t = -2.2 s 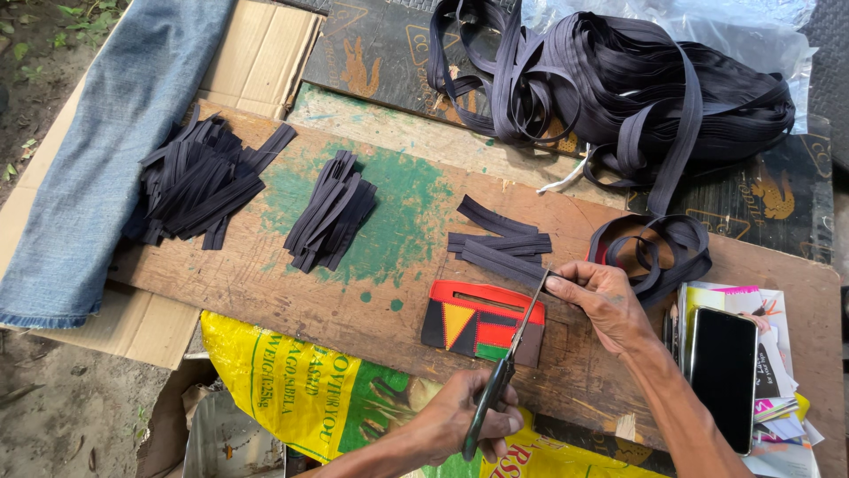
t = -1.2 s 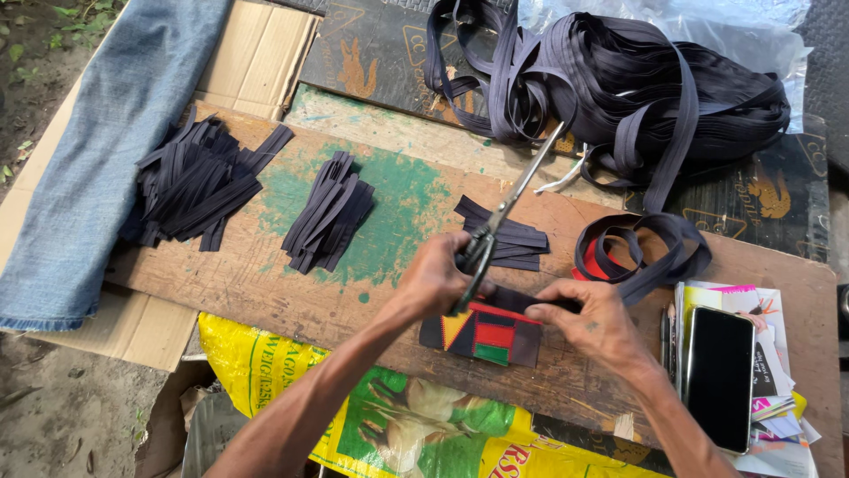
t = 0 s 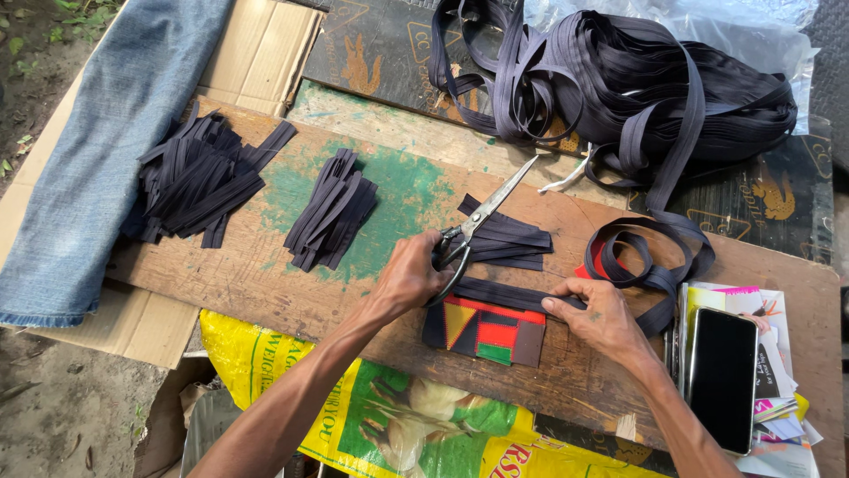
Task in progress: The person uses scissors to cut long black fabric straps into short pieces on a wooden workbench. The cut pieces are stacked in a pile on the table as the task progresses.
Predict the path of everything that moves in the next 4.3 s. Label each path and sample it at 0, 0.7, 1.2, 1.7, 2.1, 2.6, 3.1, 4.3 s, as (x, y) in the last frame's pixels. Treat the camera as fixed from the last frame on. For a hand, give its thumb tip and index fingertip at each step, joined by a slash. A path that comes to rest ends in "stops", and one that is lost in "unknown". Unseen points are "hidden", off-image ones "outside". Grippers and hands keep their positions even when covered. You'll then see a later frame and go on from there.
black-handled scissors: (468, 230) (468, 227) (493, 385) (507, 364) (506, 365) (499, 316) (481, 222) (467, 227)
long black fabric strap: (517, 296) (520, 292) (546, 271) (546, 275) (551, 277) (556, 289) (522, 293) (517, 293)
left hand: (448, 271)/(445, 255) (456, 264)/(446, 255) (493, 458)/(501, 424) (512, 425)/(513, 398) (520, 421)/(511, 403) (517, 364)/(496, 357) (480, 279)/(468, 262) (449, 266)/(448, 257)
right hand: (547, 305)/(551, 301) (544, 298)/(548, 295) (558, 278)/(557, 272) (554, 283)/(552, 275) (554, 284)/(552, 276) (551, 306)/(551, 293) (543, 311)/(545, 303) (549, 301)/(553, 296)

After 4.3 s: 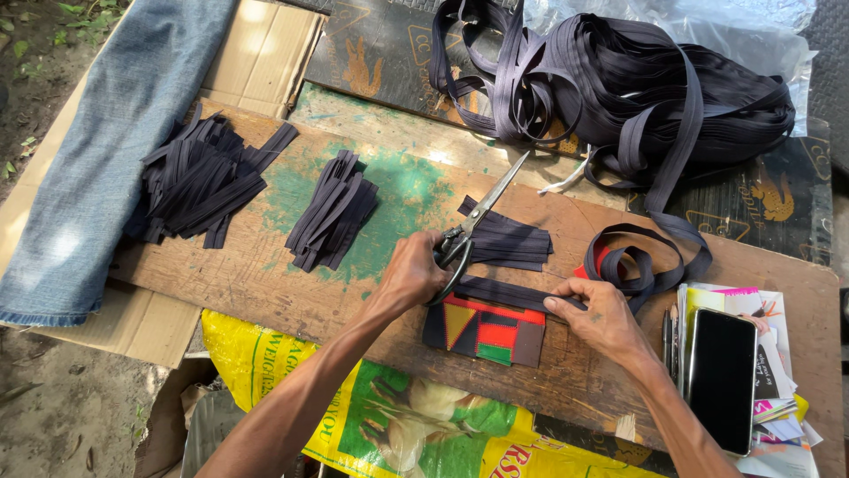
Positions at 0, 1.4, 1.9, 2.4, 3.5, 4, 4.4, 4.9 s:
black-handled scissors: (468, 228) (443, 318) (510, 363) (513, 363) (504, 233) (462, 225) (466, 230) (468, 231)
long black fabric strap: (517, 295) (539, 276) (547, 276) (551, 278) (532, 305) (515, 295) stops
left hand: (450, 268)/(449, 259) (461, 341)/(465, 312) (511, 438)/(520, 400) (513, 425)/(517, 399) (504, 290)/(489, 271) (449, 263)/(440, 259) (443, 269)/(443, 256) (445, 272)/(445, 257)
right hand: (549, 302)/(553, 298) (553, 283)/(553, 277) (557, 285)/(557, 280) (557, 285)/(557, 280) (534, 324)/(535, 305) (546, 303)/(550, 300) stops

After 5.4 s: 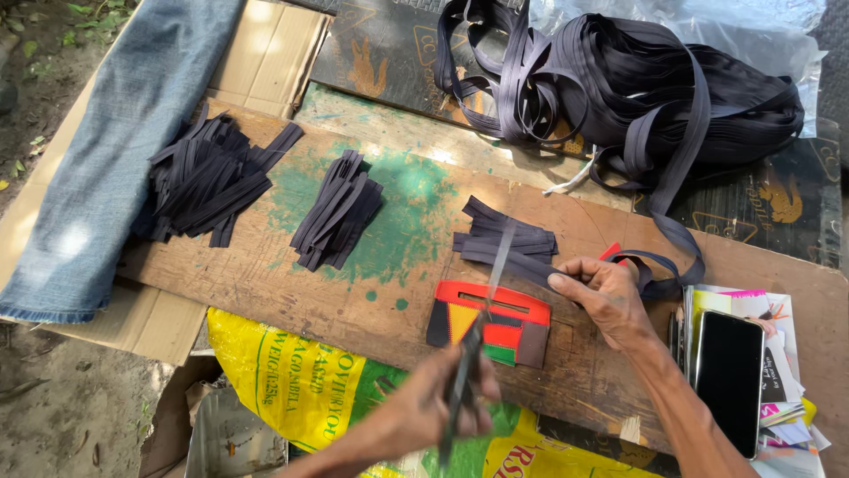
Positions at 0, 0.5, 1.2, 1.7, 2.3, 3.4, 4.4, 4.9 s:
black-handled scissors: (475, 335) (508, 367) (505, 361) (522, 239) (464, 224) (460, 214) (508, 360) (505, 361)
long black fabric strap: (541, 272) (546, 273) (550, 276) (546, 311) (516, 294) (517, 283) (549, 272) (563, 275)
left hand: (474, 384)/(486, 374) (511, 448)/(513, 398) (513, 414)/(501, 409) (533, 314)/(511, 294) (458, 265)/(450, 259) (450, 245)/(449, 240) (509, 419)/(513, 394) (522, 413)/(508, 411)
right hand: (554, 282)/(552, 278) (557, 281)/(551, 276) (553, 282)/(548, 278) (529, 328)/(530, 303) (546, 301)/(551, 298) (547, 294)/(547, 292) (558, 281)/(557, 279) (558, 281)/(556, 277)

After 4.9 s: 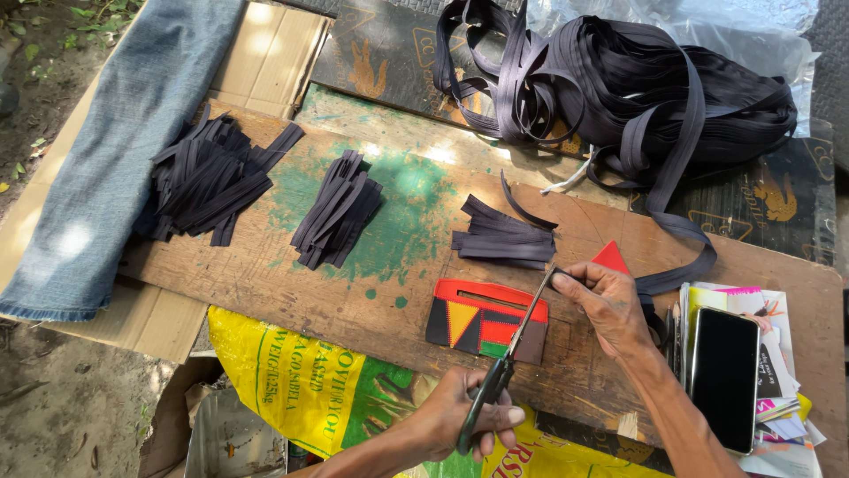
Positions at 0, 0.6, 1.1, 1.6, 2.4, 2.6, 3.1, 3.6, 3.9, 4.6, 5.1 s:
black-handled scissors: (505, 361) (488, 217) (467, 226) (468, 227) (494, 382) (509, 366) (513, 357) (509, 358) (515, 240) (466, 225) (467, 226)
long black fabric strap: (562, 276) (526, 290) (517, 292) (516, 291) (541, 270) (545, 273) (553, 275) (564, 273) (555, 310) (515, 291) (513, 291)
left hand: (522, 412)/(508, 411) (483, 272)/(469, 259) (449, 264)/(446, 255) (451, 267)/(446, 255) (499, 465)/(506, 415) (504, 442)/(511, 406) (518, 419)/(516, 397) (524, 415)/(509, 414) (530, 311)/(509, 293) (448, 265)/(447, 256) (450, 268)/(447, 258)
right hand: (557, 282)/(556, 279) (550, 306)/(552, 302) (550, 299)/(554, 297) (545, 298)/(549, 292) (560, 276)/(561, 274) (561, 280)/(561, 277) (558, 281)/(556, 279) (563, 280)/(561, 275) (540, 320)/(539, 302) (545, 298)/(550, 293) (542, 298)/(549, 295)

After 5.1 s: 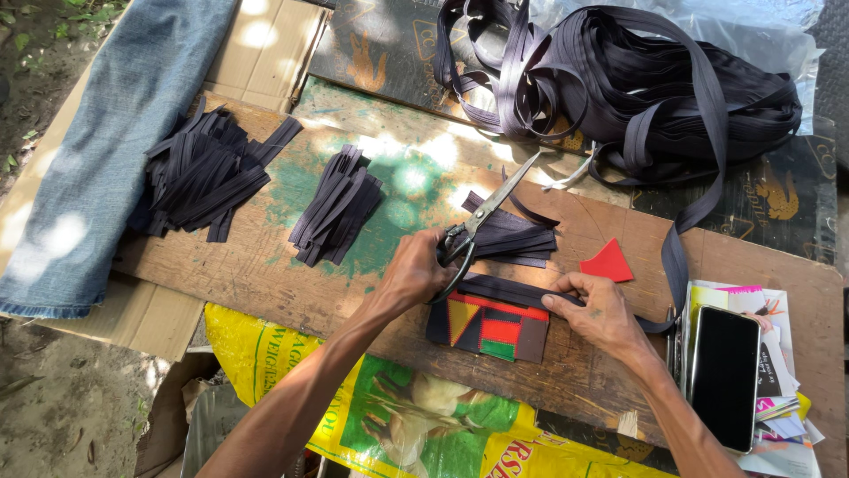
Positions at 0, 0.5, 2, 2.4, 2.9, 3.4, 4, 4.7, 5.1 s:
black-handled scissors: (471, 226) (461, 221) (510, 370) (473, 326) (475, 301) (485, 247) (494, 235) (476, 224) (477, 225)
long black fabric strap: (517, 293) (523, 283) (604, 310) (604, 310) (555, 308) (549, 306) (517, 302) (523, 296) (521, 293)
left hand: (453, 268)/(450, 259) (452, 256)/(445, 252) (517, 420)/(505, 418) (489, 377)/(478, 368) (498, 349)/(482, 339) (513, 297)/(498, 289) (500, 291)/(485, 265) (464, 273)/(453, 254) (456, 265)/(457, 251)
right hand: (546, 300)/(552, 297) (548, 290)/(548, 285) (573, 290)/(574, 274) (649, 301)/(625, 281) (566, 297)/(567, 280) (580, 309)/(589, 302) (526, 312)/(517, 300) (553, 309)/(556, 309) (554, 300)/(555, 300)

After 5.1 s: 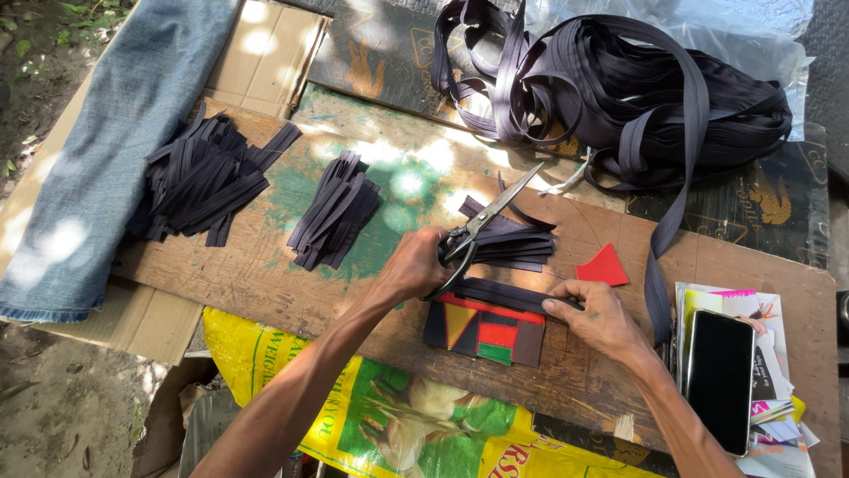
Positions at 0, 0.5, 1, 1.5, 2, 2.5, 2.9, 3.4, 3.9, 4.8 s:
black-handled scissors: (471, 230) (473, 232) (469, 229) (484, 385) (505, 363) (502, 331) (484, 222) (463, 229) (463, 232) (509, 358)
long black fabric strap: (515, 296) (514, 294) (515, 292) (533, 273) (544, 278) (555, 290) (523, 299) (515, 296) (515, 297) (548, 273)
left hand: (450, 269)/(451, 256) (449, 276)/(450, 257) (450, 266)/(450, 252) (479, 464)/(488, 422) (505, 425)/(507, 397) (514, 380)/(497, 371) (485, 283)/(468, 270) (446, 269)/(445, 262) (450, 274)/(448, 263) (504, 427)/(512, 392)
right hand: (548, 304)/(549, 303) (545, 302)/(549, 298) (539, 299)/(543, 298) (552, 281)/(549, 275) (552, 283)/(548, 276) (554, 300)/(554, 288) (544, 315)/(546, 309) (545, 303)/(550, 299) (544, 305)/(547, 301) (557, 281)/(554, 275)

